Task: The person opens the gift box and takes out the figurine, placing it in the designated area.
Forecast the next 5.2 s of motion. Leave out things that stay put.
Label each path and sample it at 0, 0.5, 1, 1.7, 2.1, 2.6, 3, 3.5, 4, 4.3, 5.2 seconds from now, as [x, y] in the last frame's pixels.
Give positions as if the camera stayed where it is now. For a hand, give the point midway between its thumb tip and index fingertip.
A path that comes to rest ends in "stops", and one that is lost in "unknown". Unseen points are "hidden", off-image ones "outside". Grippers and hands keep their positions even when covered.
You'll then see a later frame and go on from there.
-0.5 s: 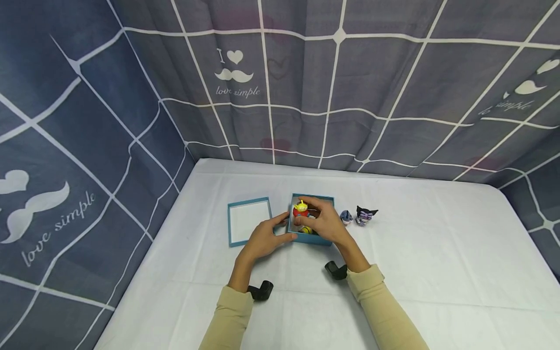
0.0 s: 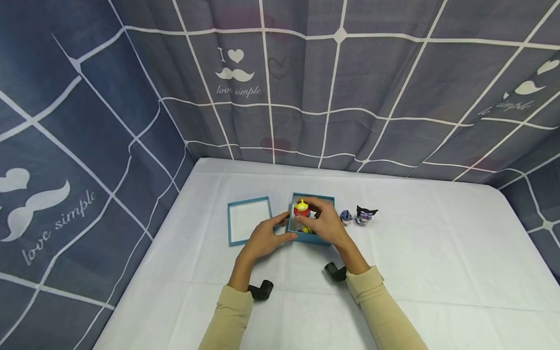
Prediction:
red figurine with yellow-green head: [302, 209] [310, 203] [333, 207] [371, 211] [387, 216] [390, 217] [387, 216] stops
right hand: [295, 211] [305, 204] [326, 208] [365, 211] [382, 216] [385, 215] [382, 216] [380, 217] [382, 215] [391, 213] [357, 218]

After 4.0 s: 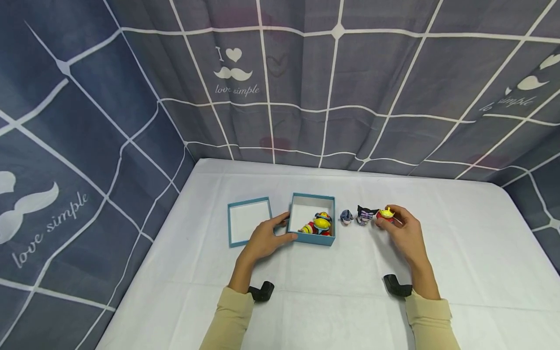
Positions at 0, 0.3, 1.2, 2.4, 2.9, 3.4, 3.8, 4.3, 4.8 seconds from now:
yellow Pikachu figurine with black hat: [323, 222] [323, 222] [323, 222] [316, 219] [303, 215] stops
right hand: [382, 214] [392, 212] [357, 217] [317, 223] [309, 210] [308, 206] [303, 204] [296, 212] [296, 210]

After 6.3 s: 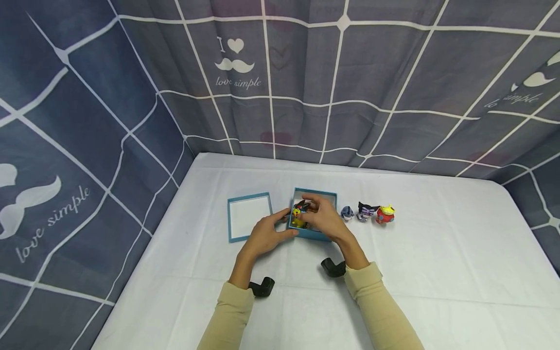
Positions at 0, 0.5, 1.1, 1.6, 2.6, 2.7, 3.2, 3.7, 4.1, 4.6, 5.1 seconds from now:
yellow Pikachu figurine with black hat: [301, 211] [302, 210] [302, 208] [304, 210] [315, 214] [318, 214] [322, 215] stops
right hand: [297, 207] [299, 203] [301, 203] [302, 205] [314, 202] [318, 203] [324, 203] [326, 205] [327, 204] [331, 203] [326, 206]

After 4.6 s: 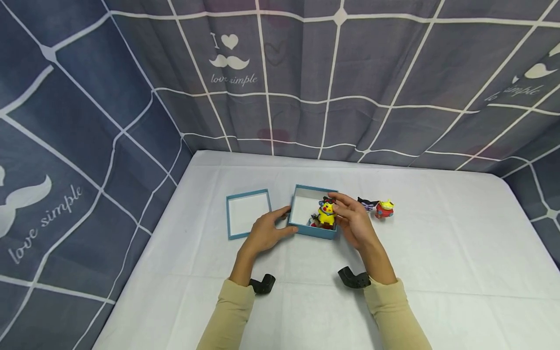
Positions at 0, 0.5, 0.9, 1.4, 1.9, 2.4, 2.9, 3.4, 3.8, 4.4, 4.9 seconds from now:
yellow Pikachu figurine with black hat: [326, 212] [325, 212] [325, 210] [315, 203] [315, 202] [316, 204] [325, 204] [338, 208] [345, 216] [357, 223] [353, 226]
right hand: [330, 200] [325, 203] [326, 198] [314, 193] [317, 191] [317, 197] [330, 195] [342, 201] [348, 209] [361, 219] [358, 226]

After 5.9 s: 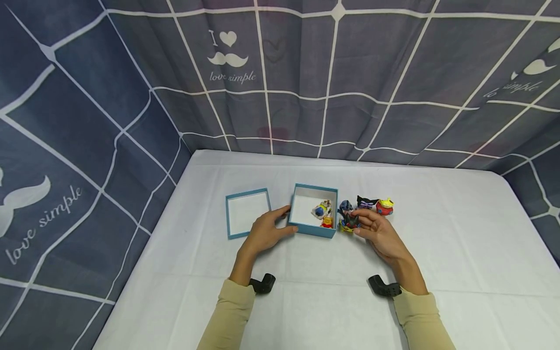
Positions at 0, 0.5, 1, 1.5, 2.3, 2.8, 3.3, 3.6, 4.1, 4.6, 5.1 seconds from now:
small yellow SpongeBob figurine: [322, 209] [322, 209] [322, 209] [322, 209] hidden hidden [312, 210] [311, 209] [302, 210] stops
right hand: [352, 224] [352, 223] [359, 217] [352, 214] [316, 206] [313, 198] [311, 195] [310, 196] [303, 197] [304, 197] [300, 204]

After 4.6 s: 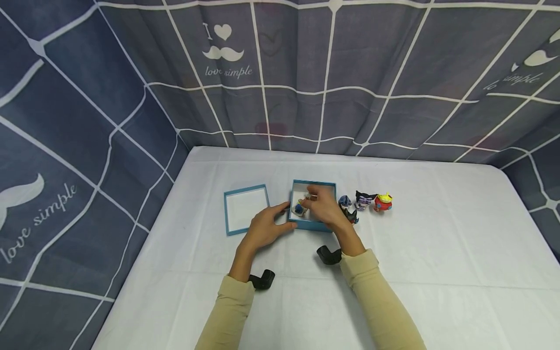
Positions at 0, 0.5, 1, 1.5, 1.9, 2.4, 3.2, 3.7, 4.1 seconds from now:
small yellow SpongeBob figurine: [301, 208] [298, 209] [297, 211] [296, 209] [297, 209] [298, 205] [300, 198] [303, 196] [314, 198]
right hand: [302, 194] [299, 200] [296, 206] [294, 208] [293, 209] [295, 201] [298, 193] [304, 191] [316, 193]

